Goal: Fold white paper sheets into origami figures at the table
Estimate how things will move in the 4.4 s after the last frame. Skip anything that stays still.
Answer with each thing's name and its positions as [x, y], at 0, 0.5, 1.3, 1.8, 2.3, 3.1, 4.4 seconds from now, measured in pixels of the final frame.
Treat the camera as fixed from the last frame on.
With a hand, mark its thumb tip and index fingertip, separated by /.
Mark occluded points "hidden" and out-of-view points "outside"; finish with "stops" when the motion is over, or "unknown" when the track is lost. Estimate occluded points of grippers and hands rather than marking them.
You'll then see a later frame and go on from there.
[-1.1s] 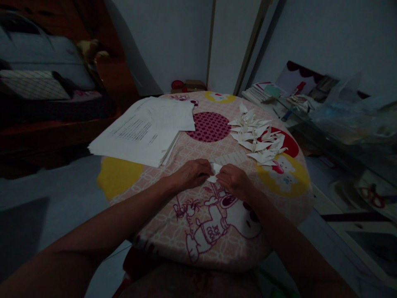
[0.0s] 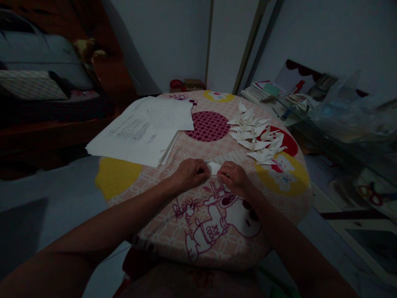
left hand: [207, 174]/[207, 177] [206, 172]/[202, 176] [209, 174]/[214, 178] [206, 174]/[211, 178] [206, 176]/[213, 180] [204, 177]/[209, 182] [209, 164]/[205, 162]
right hand: [218, 175]/[219, 180] [218, 173]/[219, 179] [219, 173]/[220, 177] [217, 173]/[220, 177] [217, 174]/[219, 175] [216, 174]/[215, 175] [213, 168]/[216, 166]

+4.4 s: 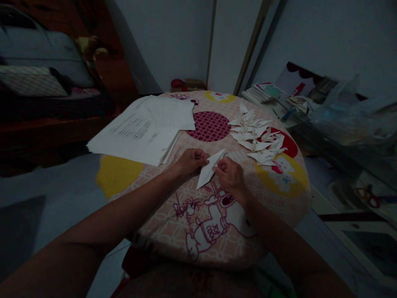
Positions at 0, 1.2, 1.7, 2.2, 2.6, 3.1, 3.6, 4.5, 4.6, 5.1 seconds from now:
folded white origami paper: [210, 169] [218, 174] [215, 173] stops
right hand: [214, 168]/[217, 166] [217, 168]/[209, 168] [218, 177]/[215, 177] [219, 174]/[217, 181] [218, 176]/[216, 181] [217, 173]/[218, 177] [218, 173]/[219, 177] [215, 173]/[219, 174] [217, 174]/[219, 175] [227, 178]/[228, 179]

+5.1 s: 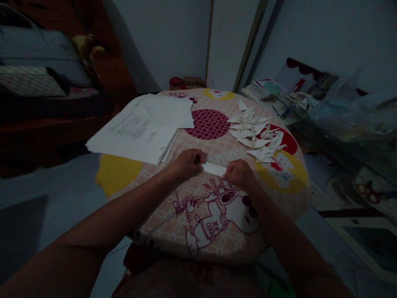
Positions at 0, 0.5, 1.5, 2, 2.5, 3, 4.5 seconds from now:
folded white origami paper: [214, 170] [220, 170] [216, 150] [217, 151] stops
left hand: [198, 168]/[201, 164] [205, 170]/[211, 165] [216, 149]/[210, 149] [221, 149]/[211, 154] [223, 148]/[214, 155] stops
right hand: [227, 176]/[227, 176] [226, 165]/[227, 168] [216, 152]/[218, 154] [218, 150]/[221, 158] [219, 149]/[222, 159] [221, 148]/[221, 157] [221, 153]/[223, 158]

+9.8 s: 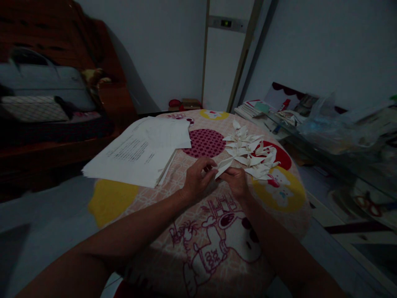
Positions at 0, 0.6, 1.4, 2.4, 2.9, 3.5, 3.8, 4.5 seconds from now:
folded white origami paper: [223, 167] [223, 167] [219, 169] [218, 172] [217, 174] stops
left hand: [216, 170]/[216, 168] [217, 171]/[216, 167] [220, 173]/[213, 169] [221, 173]/[216, 172] [220, 173]/[216, 173] [220, 173]/[216, 173] [222, 176]/[218, 173] [219, 173]/[216, 170]

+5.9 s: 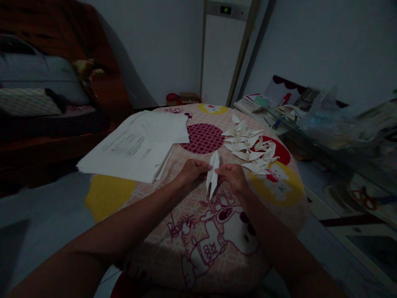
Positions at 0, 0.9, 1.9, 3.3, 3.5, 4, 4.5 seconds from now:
folded white origami paper: [213, 174] [213, 171] [211, 177] [211, 179] [210, 179] [210, 172] [210, 161]
left hand: [217, 168]/[211, 171] [214, 166]/[206, 169] [208, 173]/[207, 165] [206, 180]/[210, 178] [203, 183]/[210, 176] [208, 176]/[209, 174] [214, 171]/[206, 174]
right hand: [214, 168]/[217, 173] [216, 167]/[220, 171] [216, 172]/[212, 161] [217, 179]/[212, 176] [217, 181]/[212, 179] [215, 176]/[212, 177] [213, 171]/[218, 176]

